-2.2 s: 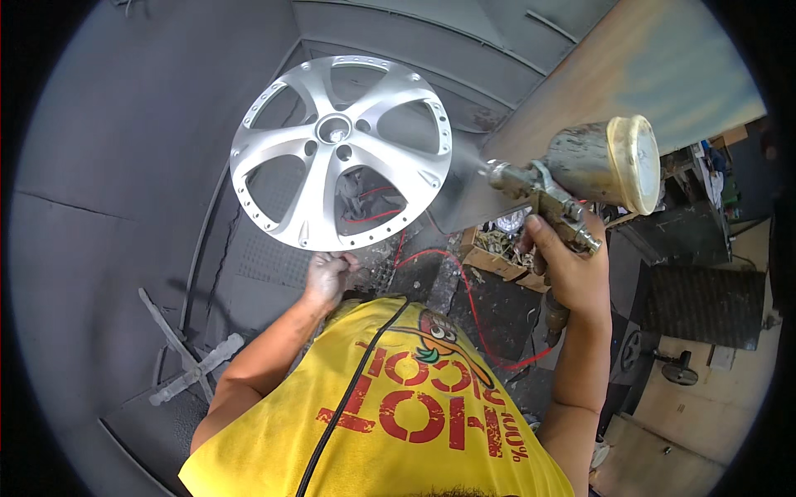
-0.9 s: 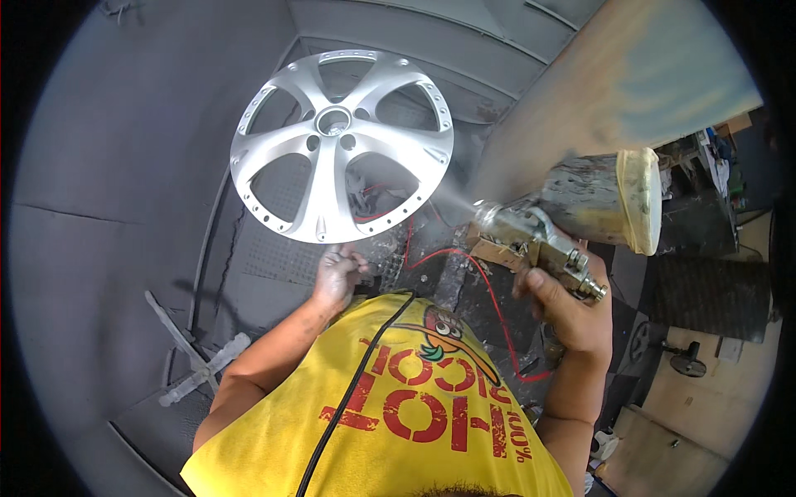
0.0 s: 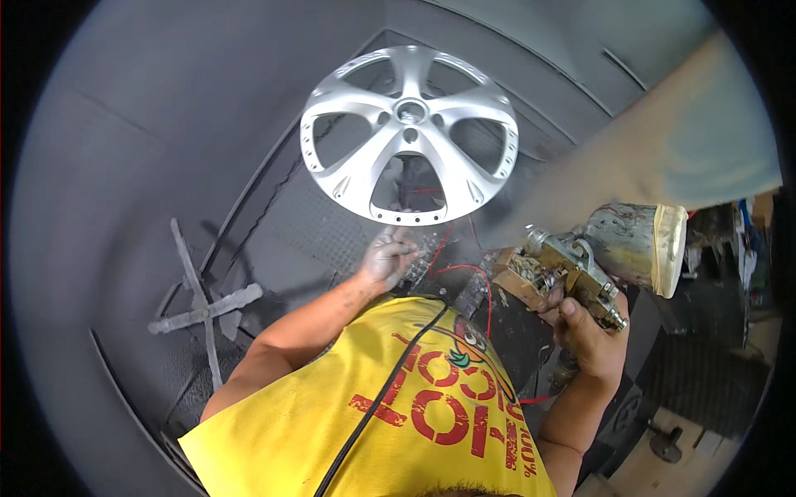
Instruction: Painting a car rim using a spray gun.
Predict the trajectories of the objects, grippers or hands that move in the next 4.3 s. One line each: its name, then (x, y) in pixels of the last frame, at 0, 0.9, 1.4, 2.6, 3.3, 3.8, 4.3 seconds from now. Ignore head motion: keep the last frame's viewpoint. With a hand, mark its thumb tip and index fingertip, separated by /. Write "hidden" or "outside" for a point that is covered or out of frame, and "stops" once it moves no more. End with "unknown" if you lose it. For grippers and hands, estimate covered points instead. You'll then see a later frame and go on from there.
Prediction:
silver five-spoke car rim: (410, 123) (397, 129) (402, 130) (398, 129) (398, 130) (396, 128) (389, 129)
metal spray gun with paint cup: (595, 263) (583, 245) (534, 282) (574, 267) (541, 280) (587, 242) (528, 265)
left hand: (409, 248)/(408, 214) (410, 250)/(408, 216) (427, 261)/(426, 229) (377, 235)/(370, 204) (438, 258)/(437, 220) (389, 242)/(382, 207) (431, 253)/(433, 220)
right hand: (565, 303)/(565, 262) (547, 277)/(550, 261) (502, 337)/(502, 292) (538, 307)/(546, 266) (507, 339)/(508, 291) (549, 278)/(561, 240) (492, 319)/(496, 274)

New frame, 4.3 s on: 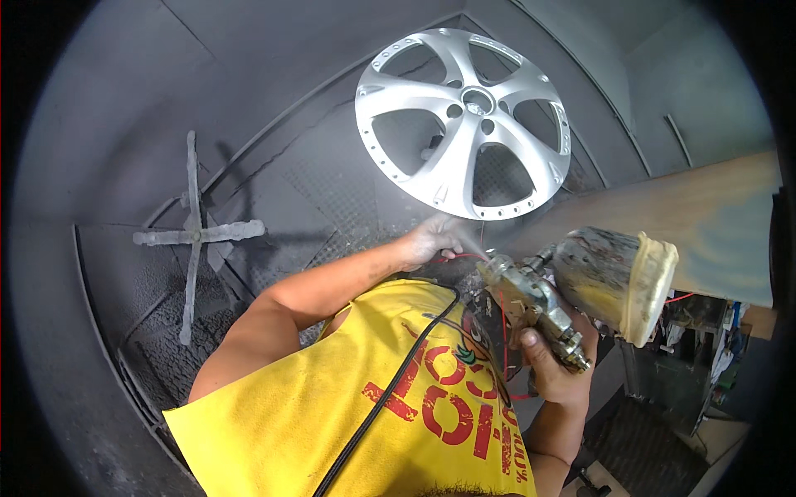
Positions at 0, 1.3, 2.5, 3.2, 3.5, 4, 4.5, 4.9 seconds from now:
silver five-spoke car rim: (474, 112) (471, 90) (459, 51) (463, 67) (473, 71) (500, 103) (535, 131) (564, 157)
metal spray gun with paint cup: (566, 296) (632, 187) (644, 101) (620, 89) (661, 169) (624, 301) (631, 318) (596, 335)
left hand: (456, 245)/(467, 213) (420, 267)/(434, 270) (366, 152)/(386, 126) (351, 141)/(372, 117) (362, 158)/(384, 136) (350, 142)/(368, 124) (410, 241)/(426, 222) (426, 228)/(433, 212)
right hand: (519, 337)/(530, 293) (611, 220)/(606, 192) (614, 103)/(614, 107) (578, 96)/(577, 101) (630, 170)/(628, 176) (596, 316)/(593, 311) (606, 315)/(607, 307) (573, 341)/(571, 328)

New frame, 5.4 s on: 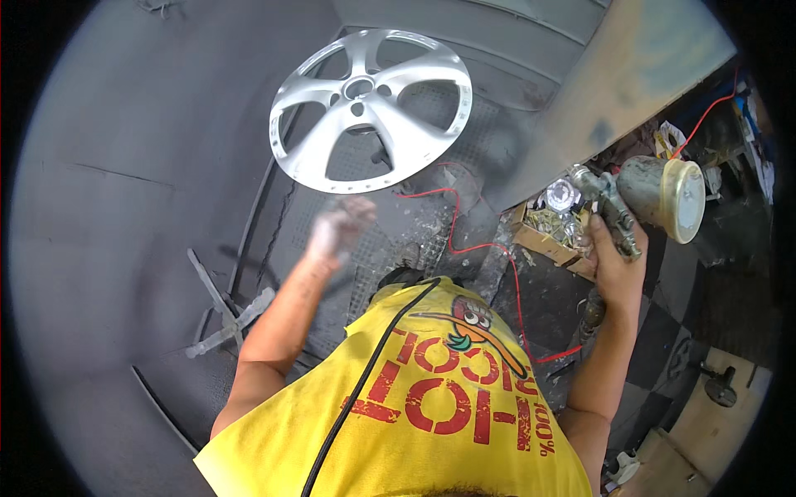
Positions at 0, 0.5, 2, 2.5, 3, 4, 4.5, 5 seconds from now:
metal spray gun with paint cup: (628, 205) (607, 226) (607, 211) (409, 127) (397, 4) (498, 32) (481, 68) (509, 55)
left hand: (354, 217)/(360, 197) (321, 205)/(325, 191) (439, 267)/(444, 262) (390, 218)/(397, 195) (362, 227)/(369, 201) (379, 228)/(384, 200) (368, 216)/(365, 187) (339, 205)/(337, 184)
right hand: (595, 217)/(593, 209) (577, 255)/(575, 231) (586, 238)/(587, 231) (400, 178)/(415, 177) (382, 40)/(395, 48) (491, 75)/(510, 78) (461, 122)/(492, 89) (484, 111)/(495, 85)

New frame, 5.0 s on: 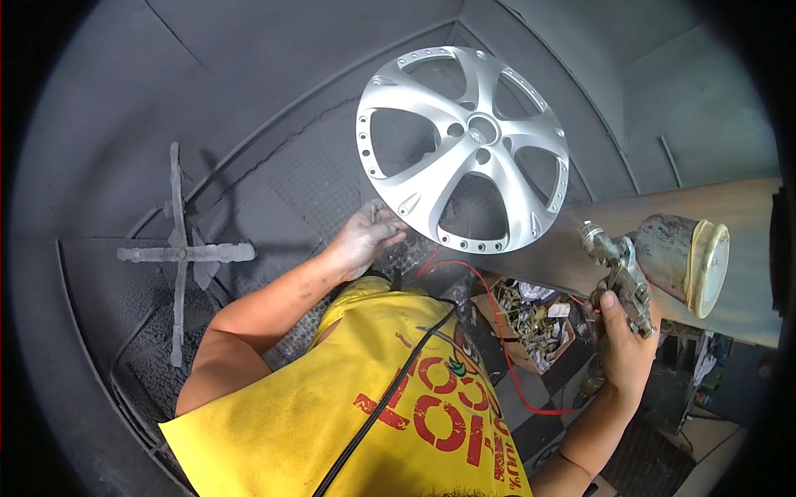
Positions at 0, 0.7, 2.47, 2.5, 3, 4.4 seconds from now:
silver five-spoke car rim: (478, 138) (484, 142) (478, 141) (477, 141) (482, 140) (457, 141)
metal spray gun with paint cup: (641, 270) (609, 297) (630, 284) (632, 282) (582, 269) (596, 384)
left hand: (394, 227)/(398, 202) (409, 261)/(420, 241) (411, 253)/(423, 232) (408, 250)/(419, 229) (439, 265)/(451, 254) (378, 256)/(396, 236)
right hand: (604, 295)/(612, 266) (560, 335)/(579, 288) (583, 310)/(595, 276) (591, 305)/(602, 274) (533, 310)/(540, 283) (566, 396)/(576, 371)

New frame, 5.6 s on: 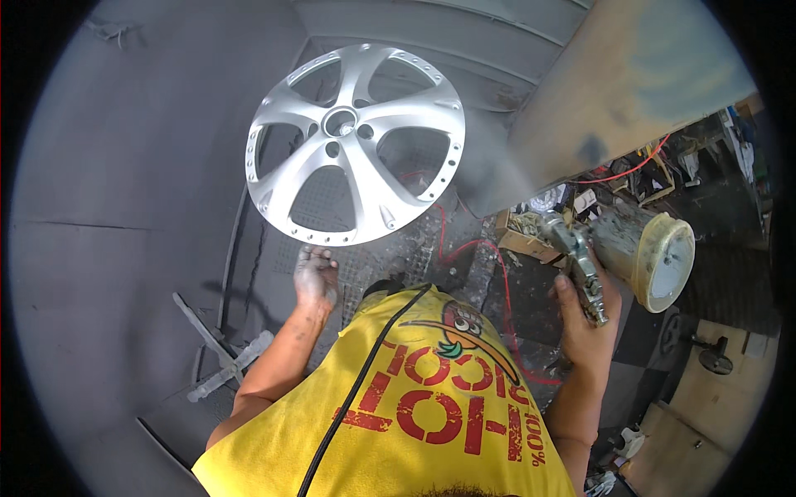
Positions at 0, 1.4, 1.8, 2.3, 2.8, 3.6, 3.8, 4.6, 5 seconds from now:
metal spray gun with paint cup: (601, 258) (588, 268) (545, 267) (493, 252) (564, 251) (577, 230) (538, 254) (543, 243) (596, 191)
left hand: (327, 259)/(316, 239) (330, 268)/(324, 242) (338, 267)/(331, 239) (320, 263)/(305, 239) (406, 284)/(416, 259) (370, 260)/(362, 237) (412, 295)/(428, 279) (408, 285)/(420, 248) (415, 288)/(430, 272)
right hand: (557, 281)/(568, 247) (544, 282)/(555, 261) (517, 317)/(520, 254) (470, 308)/(469, 254) (524, 290)/(534, 248) (546, 267)/(554, 234) (518, 309)/(515, 267) (516, 288)/(525, 261) (556, 233)/(565, 189)

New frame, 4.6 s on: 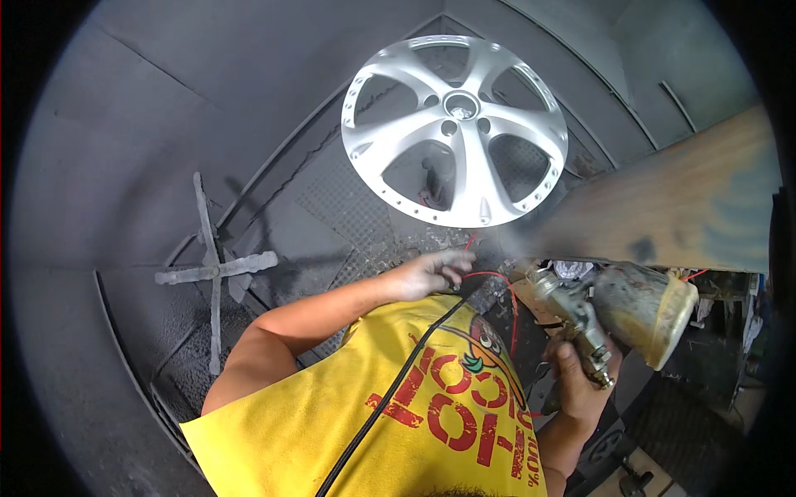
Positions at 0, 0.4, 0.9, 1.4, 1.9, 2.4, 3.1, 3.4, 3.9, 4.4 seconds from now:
metal spray gun with paint cup: (595, 317) (650, 300) (545, 265) (604, 134) (608, 142) (595, 117) (638, 317) (630, 344) (614, 345) (617, 329)
left hand: (443, 287)/(470, 260) (446, 291)/(465, 285) (440, 275)/(453, 259) (369, 194)/(372, 170) (392, 229)/(403, 198) (358, 185)/(365, 164) (436, 280)/(458, 252) (388, 219)/(394, 200) (371, 200)/(378, 178) (426, 263)/(444, 236)
right hand: (560, 341)/(571, 322) (608, 314)/(626, 284) (521, 306)/(520, 287) (565, 144)/(567, 142) (571, 161)/(578, 158) (552, 131)/(560, 117) (613, 327)/(610, 319) (607, 352)/(609, 329) (600, 369)/(599, 337) (602, 362)/(598, 326)

